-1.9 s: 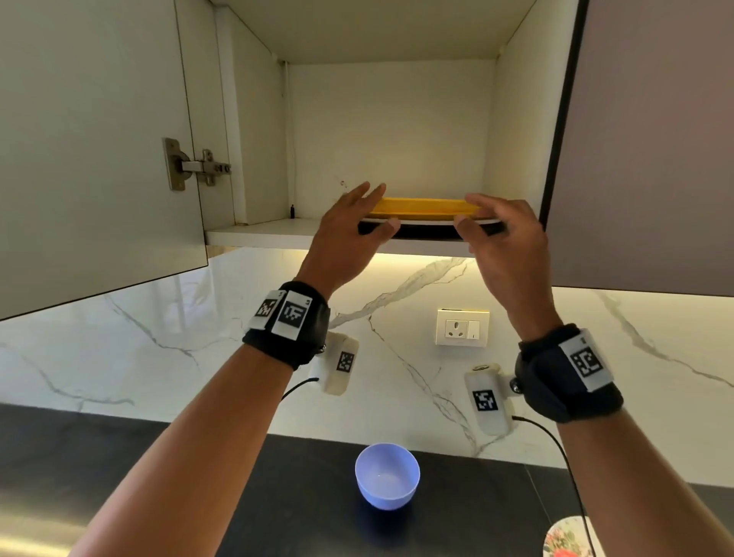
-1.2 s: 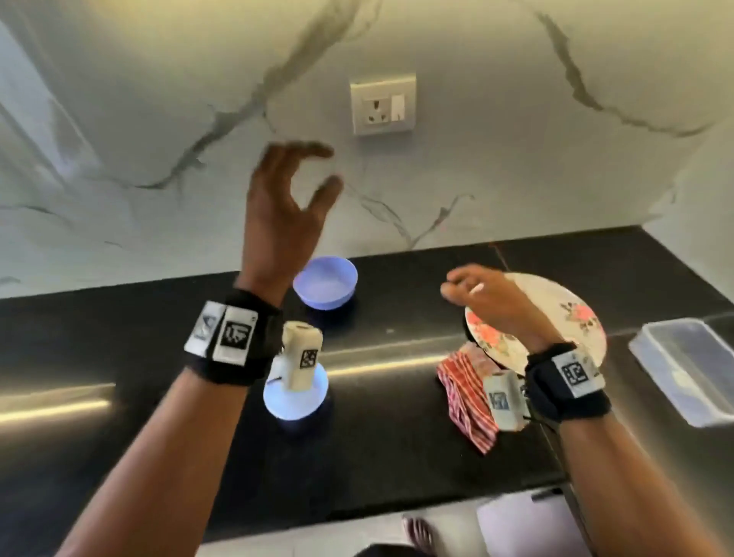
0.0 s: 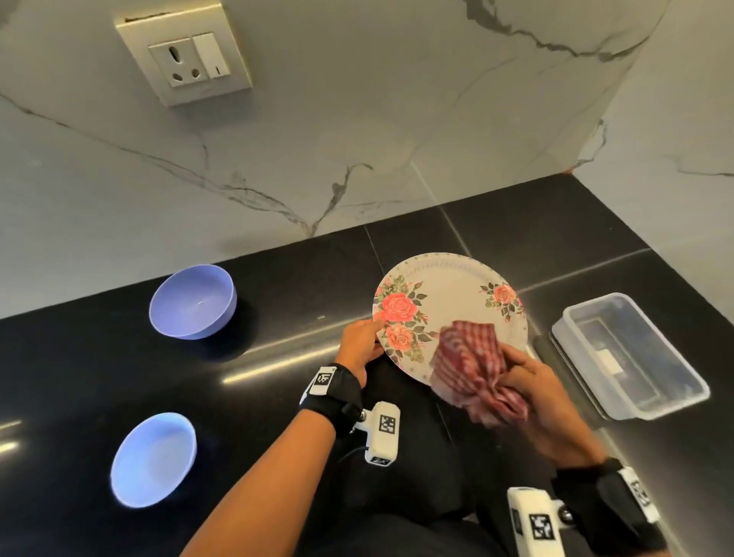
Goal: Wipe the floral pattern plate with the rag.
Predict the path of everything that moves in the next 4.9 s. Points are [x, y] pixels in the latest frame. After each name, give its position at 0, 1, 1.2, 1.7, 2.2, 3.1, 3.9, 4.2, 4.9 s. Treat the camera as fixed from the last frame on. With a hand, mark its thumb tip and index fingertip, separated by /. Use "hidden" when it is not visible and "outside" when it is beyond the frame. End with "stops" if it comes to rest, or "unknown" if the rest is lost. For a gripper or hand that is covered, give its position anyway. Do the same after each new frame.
floral pattern plate: [450, 316] [372, 331] [367, 333] [372, 333] [370, 337] [375, 355] [371, 351] [362, 348] [360, 346]
red checkered rag: [475, 371] [330, 321] [330, 314] [339, 297] [398, 291] [398, 288] [342, 324] [410, 326] [331, 337]
left hand: [388, 319]/[394, 325] [298, 301]/[340, 287] [298, 302]/[343, 287] [308, 300]/[342, 287] [318, 310]/[342, 301] [319, 314]/[341, 307] [295, 301]/[332, 296] [308, 308]/[335, 297] [285, 304]/[330, 297]
right hand: [492, 382]/[470, 347] [333, 338]/[328, 298] [328, 338]/[328, 294] [330, 315]/[336, 277] [383, 301]/[392, 276] [380, 293]/[392, 270] [328, 355]/[335, 299] [389, 334]/[401, 307] [315, 375]/[318, 320]

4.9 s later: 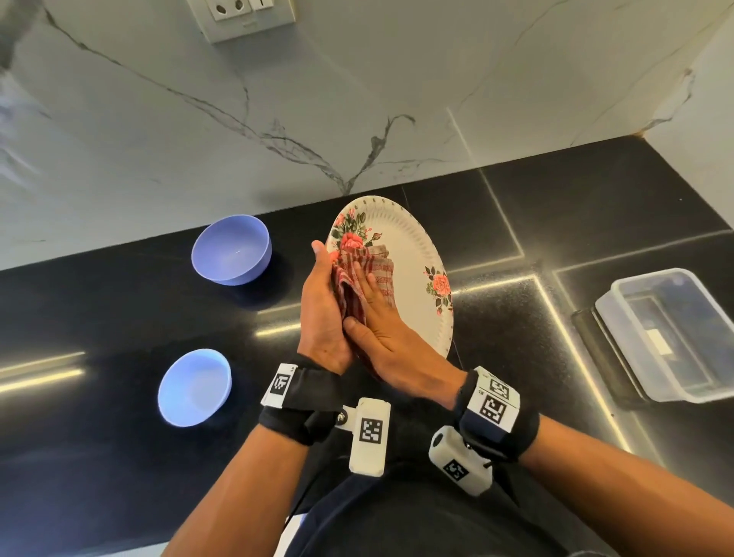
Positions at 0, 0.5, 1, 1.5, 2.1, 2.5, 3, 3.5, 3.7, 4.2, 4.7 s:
floral pattern plate: [392, 285] [385, 293] [379, 283] [377, 288] [368, 289] [371, 290] [370, 284] [354, 258] [370, 271] [396, 272] [385, 296]
red checkered rag: [362, 279] [439, 301] [377, 318] [374, 329] [415, 318] [343, 319] [349, 322] [394, 287] [418, 278] [485, 175] [382, 233]
left hand: [318, 249]/[363, 248] [336, 258]/[358, 251] [324, 249]/[343, 246] [321, 254]/[341, 255] [314, 245]/[337, 247] [288, 255]/[339, 247] [277, 266]/[312, 239] [351, 252]/[299, 218] [367, 276]/[370, 235] [374, 232]/[377, 251] [360, 257]/[376, 240]
right hand: [344, 321]/[350, 269] [420, 321]/[429, 283] [370, 358]/[363, 309] [374, 372]/[360, 320] [403, 341]/[406, 297] [337, 351]/[328, 293] [343, 348]/[341, 287] [401, 302]/[393, 253] [431, 289]/[411, 240] [486, 196]/[522, 141] [379, 275]/[379, 231]

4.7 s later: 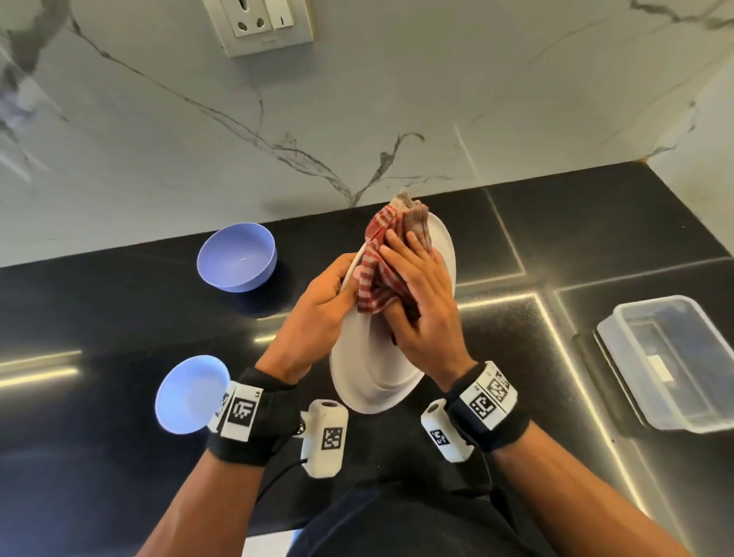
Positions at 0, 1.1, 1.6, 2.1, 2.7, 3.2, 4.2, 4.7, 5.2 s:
floral pattern plate: [390, 312] [380, 309] [381, 314] [374, 313] [376, 311] [374, 313] [365, 303] [356, 297] [355, 292]
red checkered rag: [390, 250] [391, 253] [384, 264] [417, 292] [350, 279] [412, 305] [352, 302] [397, 314] [407, 313]
left hand: [367, 273]/[383, 257] [340, 266]/[366, 281] [330, 272]/[358, 287] [329, 282]/[350, 279] [290, 279]/[348, 253] [319, 288]/[349, 280] [277, 284]/[337, 257] [312, 283]/[332, 274] [310, 274]/[328, 261]
right hand: [385, 292]/[386, 248] [373, 285]/[391, 237] [374, 292]/[383, 244] [409, 294]/[415, 274] [333, 325]/[333, 275] [407, 310]/[428, 273] [337, 349]/[333, 296] [392, 325]/[399, 286] [401, 315]/[410, 288]

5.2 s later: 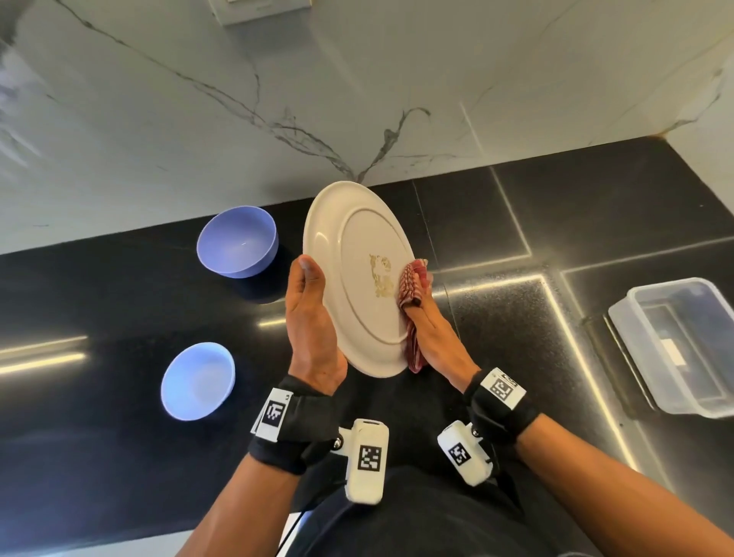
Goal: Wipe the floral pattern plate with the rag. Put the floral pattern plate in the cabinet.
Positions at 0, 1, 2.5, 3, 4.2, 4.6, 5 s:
floral pattern plate: [361, 279] [353, 278] [356, 340] [9, 398] hidden hidden hidden
red checkered rag: [413, 299] [410, 316] [411, 345] stops
left hand: [314, 260]/[332, 246] [289, 254]/[312, 242] [289, 428]/[311, 364] outside unknown
right hand: [407, 301]/[416, 273] [409, 328]/[400, 299] [445, 285]/[416, 260] [292, 356]/[328, 259] unknown

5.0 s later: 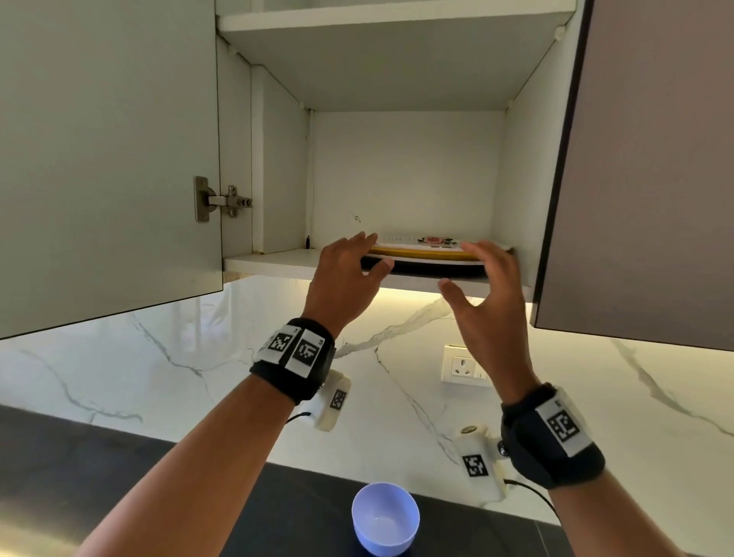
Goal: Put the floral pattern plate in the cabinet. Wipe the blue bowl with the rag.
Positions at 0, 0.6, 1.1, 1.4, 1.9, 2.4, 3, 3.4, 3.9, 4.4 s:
larger blue bowl: [385, 518] [385, 518] [385, 518] [385, 518] [385, 518] [385, 518] [394, 524] outside outside outside
left hand: [387, 260]/[373, 234] [378, 353]/[371, 328] outside outside outside [375, 539]/[345, 520] [377, 544]/[373, 528] [428, 547]/[432, 549] outside outside
right hand: [442, 281]/[461, 247] [493, 416]/[496, 403] outside outside outside outside outside outside outside outside

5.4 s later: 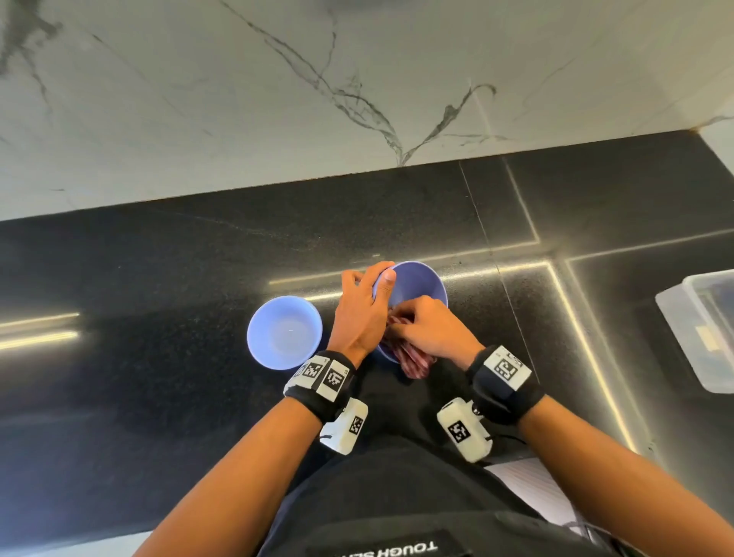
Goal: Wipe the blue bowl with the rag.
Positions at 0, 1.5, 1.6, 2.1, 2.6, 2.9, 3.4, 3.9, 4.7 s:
red checkered rag: [408, 348] [394, 308] [400, 316] [394, 332] [389, 304] [417, 335] [403, 343] [467, 293] [515, 289]
larger blue bowl: [411, 310] [408, 307] [407, 315] [411, 317] [410, 316] [409, 314] [412, 321] [411, 318] [397, 303]
left hand: [386, 272]/[393, 263] [374, 269]/[383, 279] [381, 276]/[389, 284] [382, 273]/[392, 290] [375, 264]/[402, 284] [372, 267]/[386, 283] [373, 268]/[384, 283] [368, 277]/[369, 288] [430, 340]/[419, 341]
right hand: [386, 326]/[385, 326] [401, 314]/[395, 290] [404, 310]/[403, 291] [402, 333]/[375, 316] [409, 304]/[398, 301] [411, 320]/[424, 331] [419, 333]/[389, 344] [488, 288]/[470, 269] [519, 288]/[516, 258]

